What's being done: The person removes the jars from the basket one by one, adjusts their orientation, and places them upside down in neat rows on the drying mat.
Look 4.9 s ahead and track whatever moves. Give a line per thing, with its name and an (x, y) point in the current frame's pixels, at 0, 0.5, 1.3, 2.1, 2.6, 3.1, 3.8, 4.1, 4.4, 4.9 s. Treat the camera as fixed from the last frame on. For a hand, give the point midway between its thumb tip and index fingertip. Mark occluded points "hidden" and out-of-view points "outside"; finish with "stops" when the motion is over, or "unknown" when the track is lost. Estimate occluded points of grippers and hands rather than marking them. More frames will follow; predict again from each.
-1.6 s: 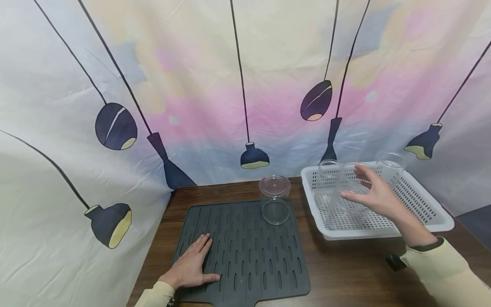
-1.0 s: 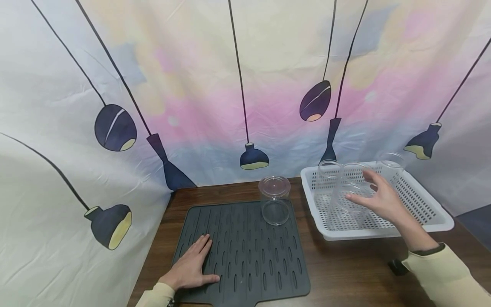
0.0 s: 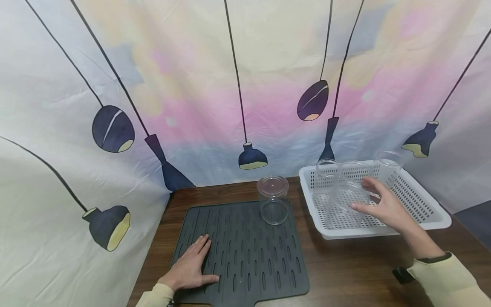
clear plastic jar: (347, 205) (347, 205) (347, 205) (348, 203) (347, 203) (350, 201) (356, 196) (358, 194) (360, 191) (362, 187)
right hand: (354, 192) (353, 198) (349, 203) (346, 206) (346, 207) (348, 202) (354, 196) (356, 193) (359, 189) (362, 185)

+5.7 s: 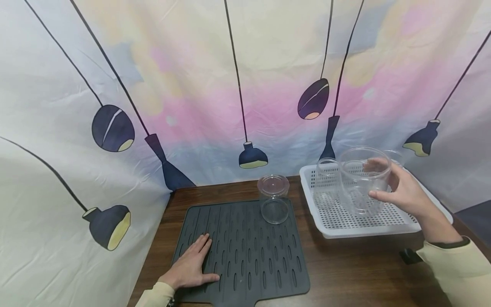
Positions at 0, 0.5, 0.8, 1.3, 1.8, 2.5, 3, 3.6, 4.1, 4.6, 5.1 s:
clear plastic jar: (363, 181) (361, 179) (360, 178) (359, 178) (357, 177) (350, 176) (344, 176) (336, 177) (330, 177) (324, 178) (317, 180)
right hand: (363, 178) (361, 175) (360, 175) (359, 174) (357, 174) (349, 173) (344, 173) (334, 175) (329, 175) (324, 175) (316, 178)

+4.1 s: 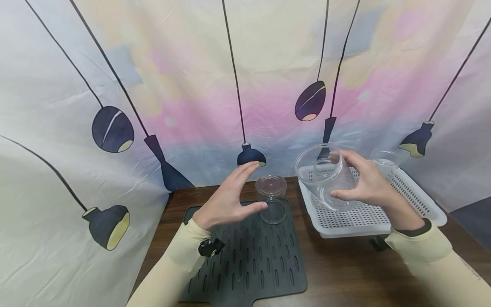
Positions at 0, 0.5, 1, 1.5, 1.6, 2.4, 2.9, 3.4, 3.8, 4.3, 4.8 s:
clear plastic jar: (327, 177) (321, 178) (314, 180) (307, 183) (305, 184) (299, 190) stops
left hand: (259, 183) (268, 180) (278, 180) (284, 180) (285, 181) (288, 180) (289, 183) unknown
right hand: (326, 175) (321, 175) (313, 178) (305, 181) (303, 182) (295, 191) (294, 192) (294, 192) (295, 192) (301, 188) (310, 182)

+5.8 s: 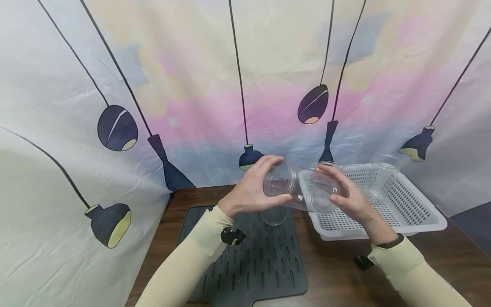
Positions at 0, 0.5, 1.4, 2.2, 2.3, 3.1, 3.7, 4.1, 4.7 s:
clear plastic jar: (303, 187) (304, 185) (305, 183) (305, 183) (305, 183) (309, 189) (305, 195) (303, 197) (298, 201)
left hand: (283, 177) (283, 176) (283, 176) (280, 175) (279, 175) (230, 188) (209, 207) (204, 217) (200, 231)

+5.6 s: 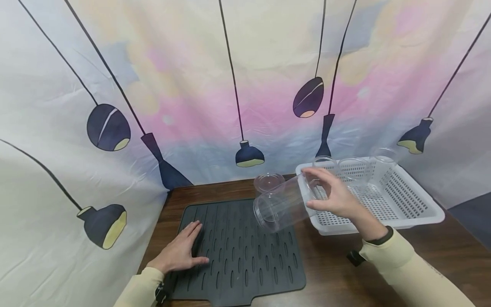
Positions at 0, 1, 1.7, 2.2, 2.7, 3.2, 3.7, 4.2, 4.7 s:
clear plastic jar: (288, 204) (280, 212) (277, 215) (276, 219) (274, 220) (274, 222) stops
right hand: (299, 187) (281, 196) (271, 202) (266, 206) (264, 209) (262, 211) (260, 212) stops

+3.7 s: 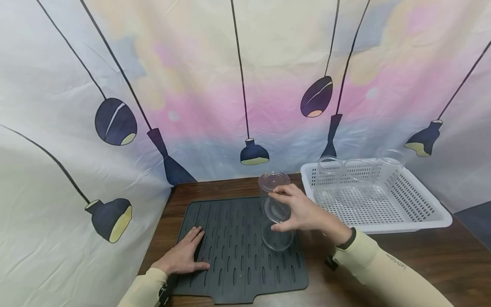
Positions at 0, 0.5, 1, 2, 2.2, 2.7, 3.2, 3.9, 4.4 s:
right hand: (265, 211) (263, 212) (263, 213) (263, 211) (266, 206) (302, 169) (353, 136) (390, 131) (393, 143)

